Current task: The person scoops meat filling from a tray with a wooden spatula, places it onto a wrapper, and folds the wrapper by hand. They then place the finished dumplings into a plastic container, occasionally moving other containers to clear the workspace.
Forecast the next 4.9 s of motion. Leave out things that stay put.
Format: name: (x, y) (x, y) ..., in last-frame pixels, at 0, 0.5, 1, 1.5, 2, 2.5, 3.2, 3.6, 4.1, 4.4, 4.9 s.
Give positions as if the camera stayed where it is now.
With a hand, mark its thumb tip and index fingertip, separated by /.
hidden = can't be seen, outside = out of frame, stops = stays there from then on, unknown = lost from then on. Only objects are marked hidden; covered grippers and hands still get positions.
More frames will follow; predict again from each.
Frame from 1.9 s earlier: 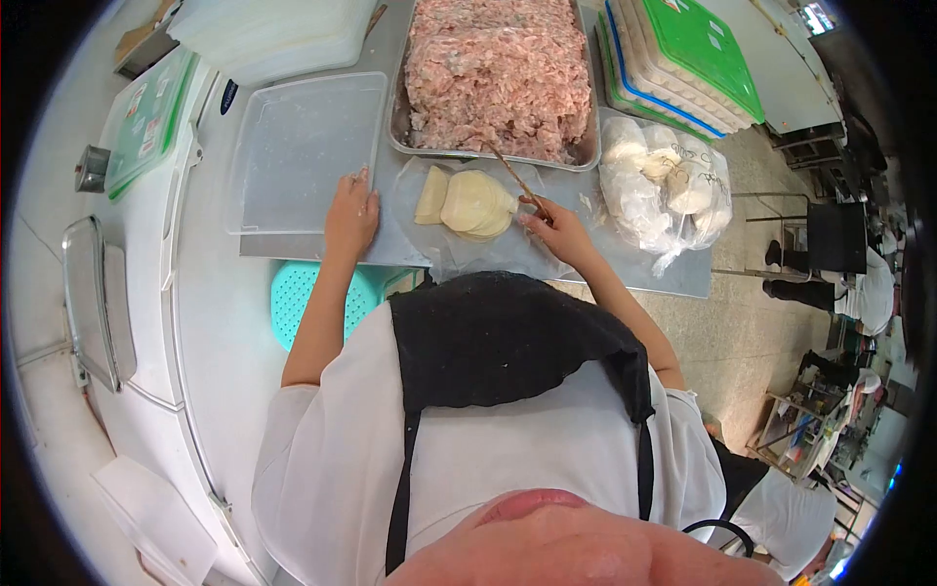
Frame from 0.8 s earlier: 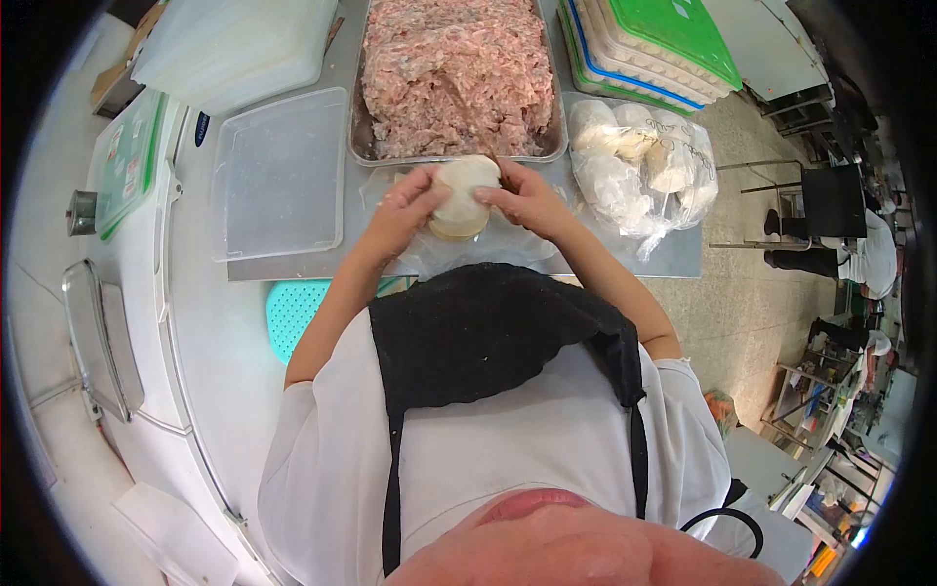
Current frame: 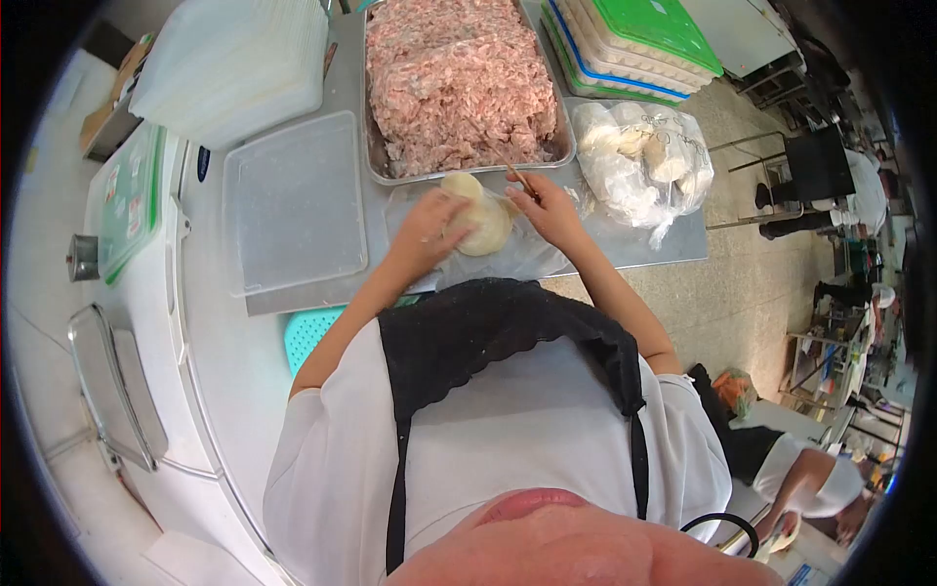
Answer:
wooden spatula: (512, 171) (505, 168) (526, 129) (539, 132) (550, 135) (555, 151) (560, 147) (574, 153) (574, 153) (574, 153) (579, 147)
round dumpling wrapper: (464, 193) (479, 216) stops
left hand: (469, 222)/(469, 204) (472, 234)/(478, 209) (462, 202)/(459, 185) (487, 220)/(480, 197) (483, 213)/(477, 205) (483, 222)/(478, 205) (220, 233)/(199, 229) (146, 259)/(132, 259) (94, 313)/(83, 314) (153, 248)/(145, 237) (458, 225)/(465, 213)
right hand: (511, 191)/(512, 179) (539, 201)/(535, 187) (569, 157)/(555, 133) (584, 139)/(589, 143) (577, 128)/(580, 127) (572, 149)/(576, 153) (564, 148)/(566, 143) (540, 146)/(537, 125) (513, 150)/(515, 132) (513, 156)/(518, 150) (578, 141)/(580, 135)

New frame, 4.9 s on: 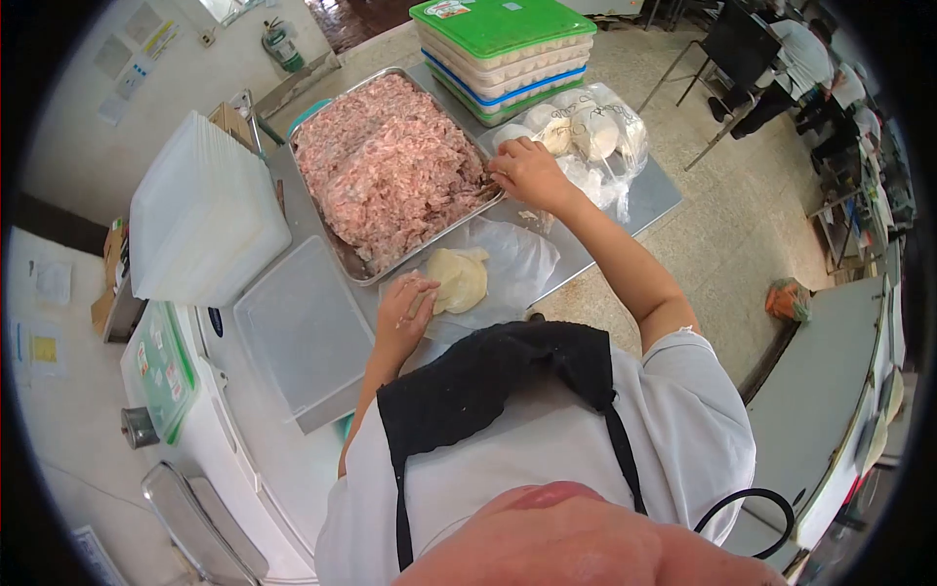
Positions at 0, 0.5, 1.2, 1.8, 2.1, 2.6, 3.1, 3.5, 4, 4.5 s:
wooden spatula: (493, 179) (499, 172) (491, 179) (484, 193) (458, 180) (441, 237) (461, 263) (468, 239) (428, 199) (425, 176)
round dumpling wrapper: (458, 277) (458, 277) (453, 277) (450, 275) (430, 251) (422, 254) (392, 270) (374, 260) (394, 212) (373, 216)
left hand: (430, 294)/(431, 282) (459, 276)/(447, 258) (445, 279)/(437, 273) (433, 267)/(428, 264) (397, 244)/(403, 242) (384, 254)/(388, 246) (370, 262)/(379, 245) (346, 253)/(356, 241) (343, 211)/(376, 188) (322, 213)/(356, 190)
right hand: (497, 172)/(496, 166) (503, 174)/(502, 169) (501, 172)/(502, 171) (497, 187)/(507, 182) (466, 187)/(467, 197) (445, 251)/(445, 254) (469, 279)/(488, 270) (477, 247)/(490, 258) (448, 187)/(441, 194) (469, 176)/(461, 167)

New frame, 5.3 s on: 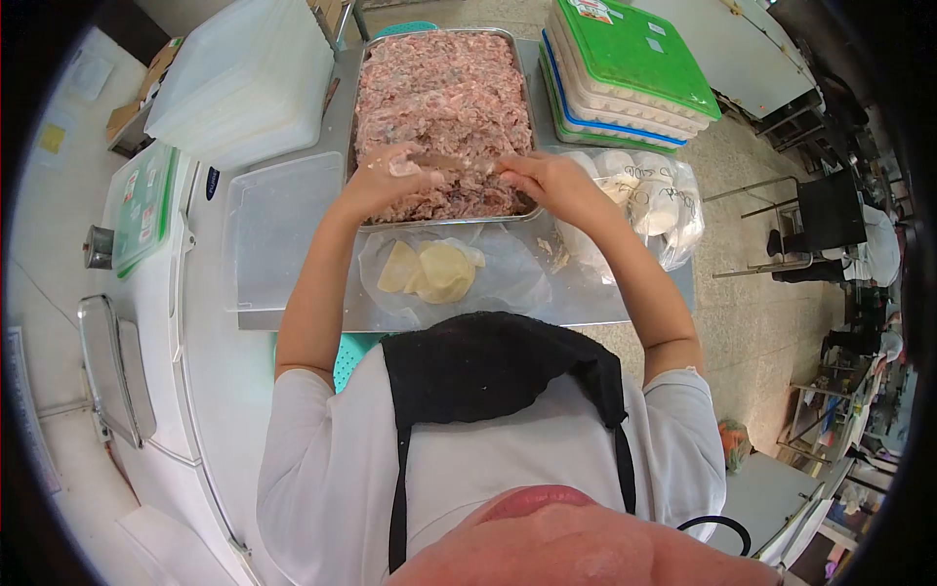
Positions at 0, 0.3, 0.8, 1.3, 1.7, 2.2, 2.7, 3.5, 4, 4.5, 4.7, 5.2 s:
wooden spatula: (466, 164) (487, 174) (474, 171) (439, 178) (481, 152) (484, 152) (525, 177) (498, 194) (503, 210) (499, 211) (514, 192) (476, 186)
round dumpling wrapper: (403, 167) (408, 170) (407, 172) (384, 169) (301, 182) (328, 165) stops
round dumpling wrapper: hidden hidden hidden hidden hidden hidden (447, 266) (447, 266) (447, 266) (444, 248) (414, 226) (435, 216)
left hand: (432, 169)/(422, 154) (425, 174)/(411, 147) (433, 188)/(418, 160) (406, 182)/(400, 161) (312, 184)/(299, 166) (336, 161)/(312, 132) (343, 207)/(339, 197) (397, 274)/(398, 263) (438, 265)/(437, 248) (443, 236)/(449, 224) (392, 207)/(409, 195) (409, 193)/(435, 184)
right hand: (501, 185)/(493, 172) (522, 180)/(521, 171) (523, 180)/(519, 163) (482, 189)/(478, 178) (501, 177)/(496, 175) (499, 176)/(500, 170) (540, 176)/(553, 179) (527, 191)/(540, 195) (521, 209)/(532, 213) (517, 212)/(528, 212) (526, 193)/(536, 193) (480, 192)/(475, 202)

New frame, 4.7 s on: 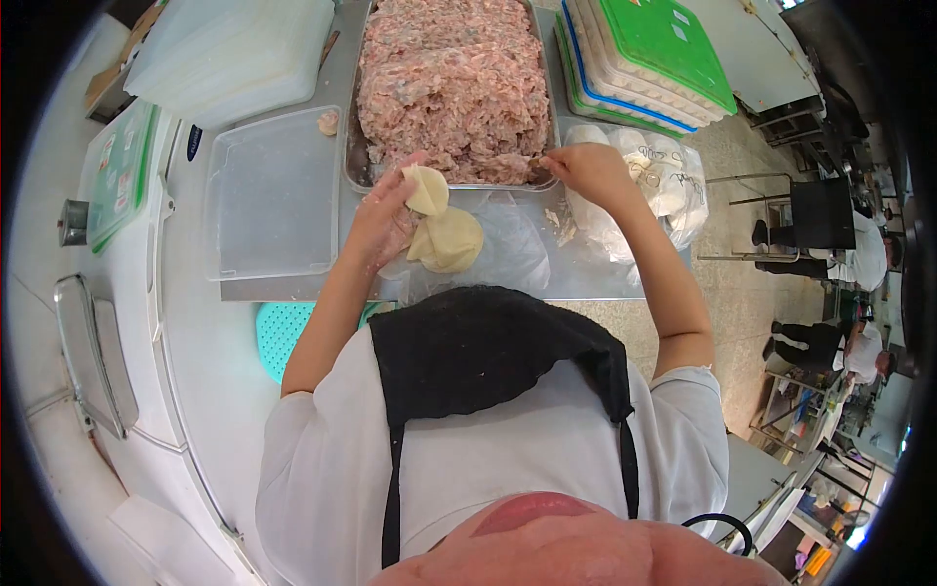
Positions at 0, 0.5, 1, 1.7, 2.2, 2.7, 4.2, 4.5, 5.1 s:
wooden spatula: (533, 161) (499, 152) (508, 146) (497, 163) (479, 138) (459, 142) (497, 115) (473, 143) (459, 151)
round dumpling wrapper: (426, 189) (450, 180) (468, 178) (370, 148) (418, 125) (415, 119) (420, 128) (426, 144) (418, 145)
left hand: (407, 167)/(425, 156) (427, 153)/(453, 146) (442, 168)/(446, 164) (366, 133)/(366, 116) (351, 98)/(414, 82) (359, 83)/(400, 83) (453, 135)/(437, 96) (453, 164)/(447, 131) (453, 175)/(450, 129)
right hand: (546, 163)/(555, 164) (504, 158)/(494, 168) (502, 157)/(502, 159) (510, 163)/(510, 170) (506, 150)/(504, 139) (505, 161)/(502, 143) (549, 140)/(540, 126) (526, 163)/(513, 143) (520, 166)/(507, 150)

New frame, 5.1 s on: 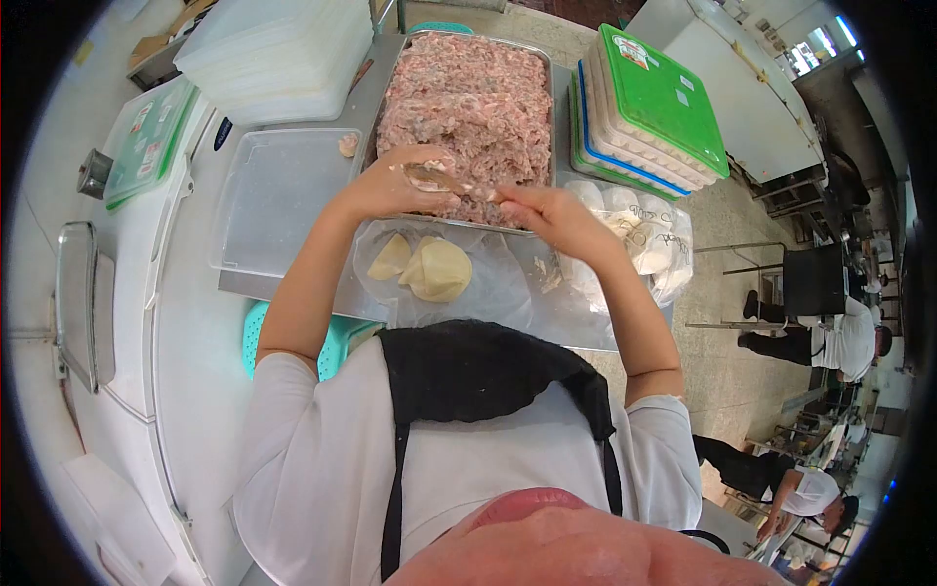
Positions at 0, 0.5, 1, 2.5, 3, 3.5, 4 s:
wooden spatula: (458, 186) (454, 168) (484, 164) (504, 149) (494, 172) (518, 185) (520, 219)
round dumpling wrapper: (425, 176) (411, 164) (317, 159) (437, 142) (468, 159) (476, 200) hidden
left hand: (450, 206)/(455, 167) (441, 182)/(433, 146) (327, 165)/(317, 139) (436, 149)/(430, 95) (453, 176)/(456, 143) (384, 259)/(386, 253) (388, 256)/(386, 249)
right hand: (509, 206)/(501, 191) (508, 187)/(504, 173) (503, 190)/(503, 183) (531, 176)/(527, 151) (522, 188)/(509, 174) (547, 189)/(543, 187) (549, 208)/(538, 204)

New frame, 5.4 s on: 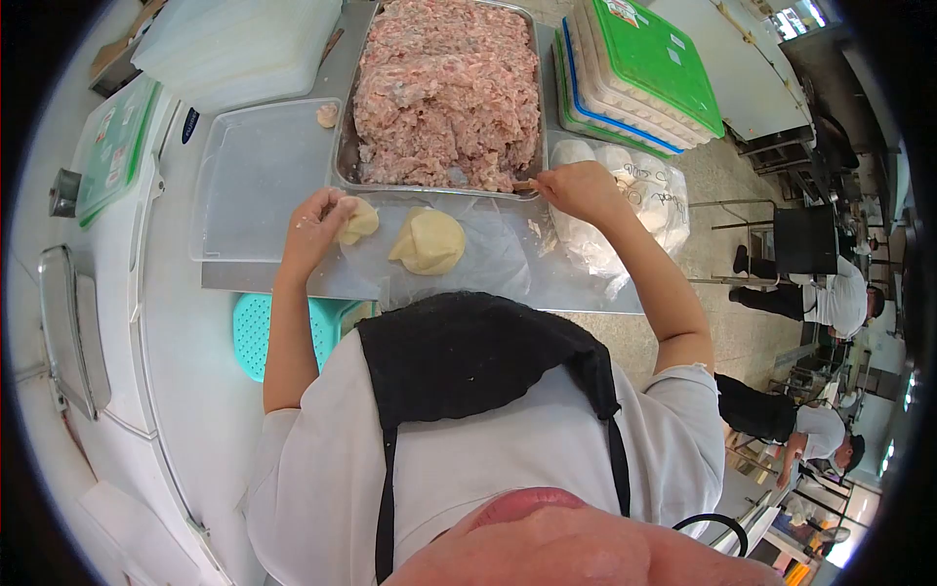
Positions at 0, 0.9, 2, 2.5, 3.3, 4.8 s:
wooden spatula: (524, 185) (532, 188) (500, 143) (448, 149) (475, 131) (468, 136)
round dumpling wrapper: hidden hidden (457, 108) (401, 108) hidden hidden
round dumpling wrapper: (357, 220) (360, 208) (398, 175) (384, 125) (400, 135) (425, 130)
left hand: (349, 203)/(349, 212) (345, 186)/(361, 182) (382, 152)/(402, 148) (335, 97)/(381, 80) (381, 105)/(403, 101) (461, 143)/(448, 122)
right hand: (540, 183)/(556, 186) (561, 184)/(573, 188) (508, 136)/(492, 146) (487, 162)/(484, 146) (503, 156)/(504, 148) (511, 153)/(505, 138)

